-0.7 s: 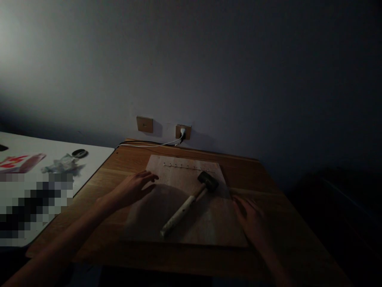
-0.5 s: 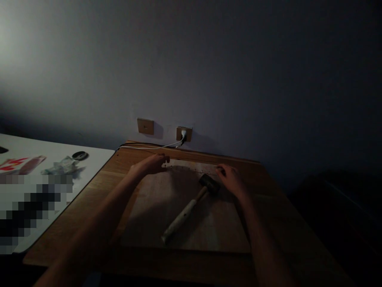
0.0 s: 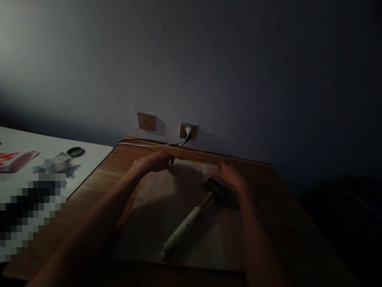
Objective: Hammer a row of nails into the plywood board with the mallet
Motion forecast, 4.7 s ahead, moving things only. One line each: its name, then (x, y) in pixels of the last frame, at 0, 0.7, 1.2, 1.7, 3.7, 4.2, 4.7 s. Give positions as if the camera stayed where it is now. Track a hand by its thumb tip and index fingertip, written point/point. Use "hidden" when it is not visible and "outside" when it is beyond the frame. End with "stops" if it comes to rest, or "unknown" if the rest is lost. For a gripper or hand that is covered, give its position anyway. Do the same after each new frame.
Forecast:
bunch of small metal nails: (191, 170) (178, 167) (177, 148) (179, 166) (189, 164) (185, 173) (195, 174)
left hand: (165, 163)/(171, 165) (174, 165)/(173, 168) (177, 144)/(175, 149) (177, 169)/(181, 170) (192, 161)/(189, 167) unknown
right hand: (216, 171)/(217, 169) (208, 171)/(208, 172) (208, 166)/(205, 167) (201, 171)/(199, 173) (190, 166)/(188, 166) (188, 171)/(179, 166) (195, 174)/(188, 166)

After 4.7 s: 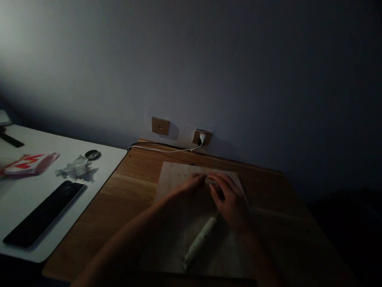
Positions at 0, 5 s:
bunch of small metal nails: (207, 181) (203, 216)
left hand: (206, 176)/(206, 185) (145, 264)/(150, 255)
right hand: (213, 187)/(206, 179) outside/(254, 278)

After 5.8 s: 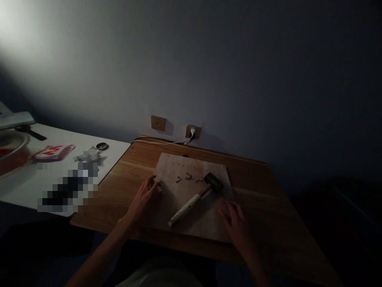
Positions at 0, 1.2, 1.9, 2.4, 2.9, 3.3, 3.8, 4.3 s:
mallet with black head and pale handle: (198, 197) (202, 204) (187, 199) (187, 199) (187, 199) (187, 199) (202, 220) (207, 203)
square plywood board: (192, 192) (192, 192) (178, 190) (152, 181) (167, 189) (189, 203) (190, 204) (194, 190)
left hand: (159, 192)/(161, 186) (195, 193)/(200, 183) (144, 203)/(149, 192) (115, 192)/(117, 182) (130, 207)/(133, 200) (146, 219)/(155, 209) (186, 210)/(190, 187) (192, 196)/(192, 177)
right hand: (222, 209)/(223, 201) (199, 198)/(198, 194) (210, 206)/(212, 198) (182, 205)/(180, 194) (201, 207)/(199, 201) (233, 221)/(231, 218) (198, 212)/(197, 207) (204, 197)/(202, 197)

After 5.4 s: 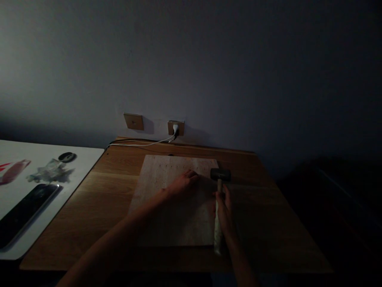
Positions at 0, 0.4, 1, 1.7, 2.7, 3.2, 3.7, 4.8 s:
mallet with black head and pale handle: (219, 204) (219, 204) (219, 205) (221, 206) (226, 199) (224, 198) stops
left hand: (196, 186)/(201, 181) (195, 183)/(197, 183) (201, 164)/(205, 163) (203, 169)/(208, 168) (203, 169)/(209, 164) (204, 169)/(208, 164) (204, 171)/(209, 163) (196, 163)/(203, 163)

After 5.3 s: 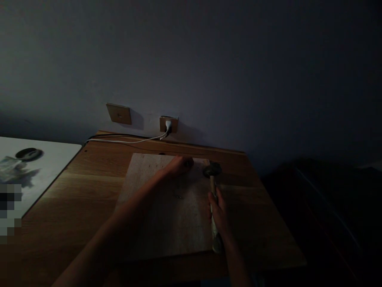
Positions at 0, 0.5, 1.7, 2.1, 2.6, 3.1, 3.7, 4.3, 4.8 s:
mallet with black head and pale handle: (214, 199) (214, 199) (204, 190) (202, 192) (208, 215) (208, 212) (208, 212) (198, 191) (201, 196)
left hand: (187, 168)/(192, 167) (186, 168)/(190, 167) (186, 168)/(193, 161) (186, 169)/(193, 158) (183, 184)/(186, 184) (180, 167)/(185, 167) (181, 169)/(185, 167) (179, 168)/(185, 158) (177, 169)/(184, 162)
right hand: (208, 190)/(211, 186) (208, 191)/(210, 185) (196, 184)/(199, 176) (195, 187)/(199, 178) (203, 206)/(206, 197) (202, 206)/(204, 196) (202, 206)/(203, 196) (191, 186)/(194, 176) (195, 191)/(197, 180)

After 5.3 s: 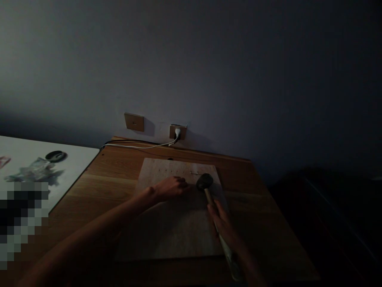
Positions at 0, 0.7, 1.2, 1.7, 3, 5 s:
mallet with black head and pale handle: (213, 214) (215, 215) (215, 214) (214, 213) (205, 191) (201, 192)
left hand: (184, 191)/(189, 192) (183, 171)/(187, 171) (179, 173)/(184, 172) (181, 172)/(186, 171) (181, 174)/(186, 166) (174, 171)/(180, 165)
right hand: (208, 205)/(209, 199) (207, 203)/(208, 206) (207, 202)/(207, 204) (206, 203)/(206, 203) (197, 184)/(197, 185) (194, 185)/(193, 189)

